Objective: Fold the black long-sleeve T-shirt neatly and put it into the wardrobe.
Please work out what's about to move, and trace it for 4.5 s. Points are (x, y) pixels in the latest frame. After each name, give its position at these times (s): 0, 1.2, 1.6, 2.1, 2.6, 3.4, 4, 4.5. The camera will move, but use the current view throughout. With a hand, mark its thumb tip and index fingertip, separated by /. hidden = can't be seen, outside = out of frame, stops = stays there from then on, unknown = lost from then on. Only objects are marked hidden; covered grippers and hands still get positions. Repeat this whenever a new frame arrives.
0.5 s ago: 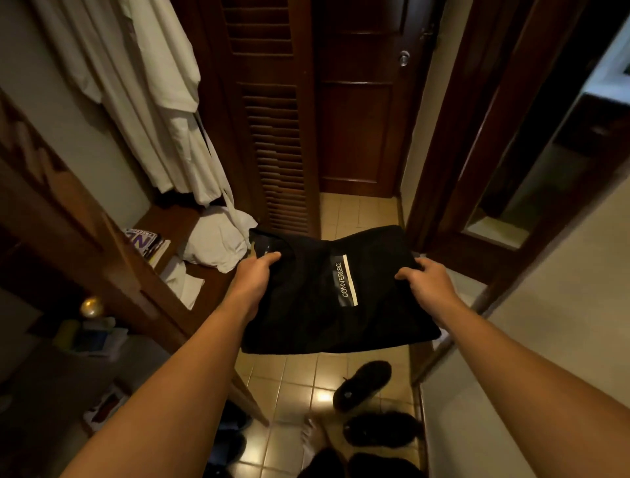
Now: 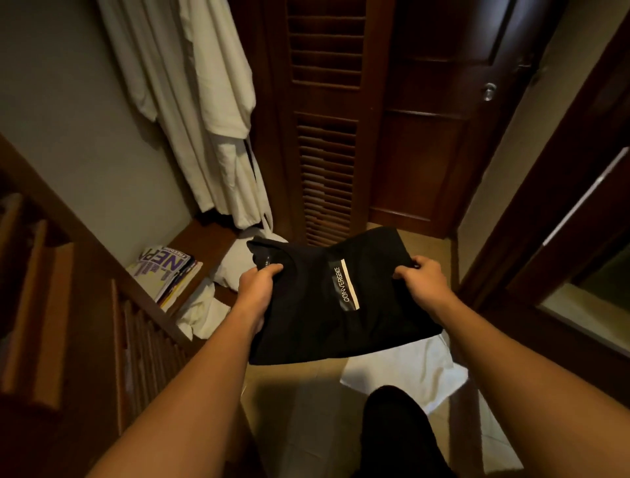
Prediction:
folded black long-sleeve T-shirt: (340, 298) (243, 211) (215, 230) (207, 260) (183, 261) (143, 272) stops
left hand: (282, 265)/(283, 268) (196, 210)/(194, 215) (169, 231)/(165, 239) (182, 274)/(178, 270) (153, 275)/(146, 271) (113, 291)/(101, 293) (142, 265)/(124, 270) (145, 274)/(127, 277)
right hand: (395, 273)/(396, 267) (261, 182)/(260, 179) (230, 203)/(228, 198) (218, 237)/(214, 235) (199, 237)/(193, 233) (164, 244)/(158, 239) (143, 256)/(138, 251) (157, 262)/(148, 249)

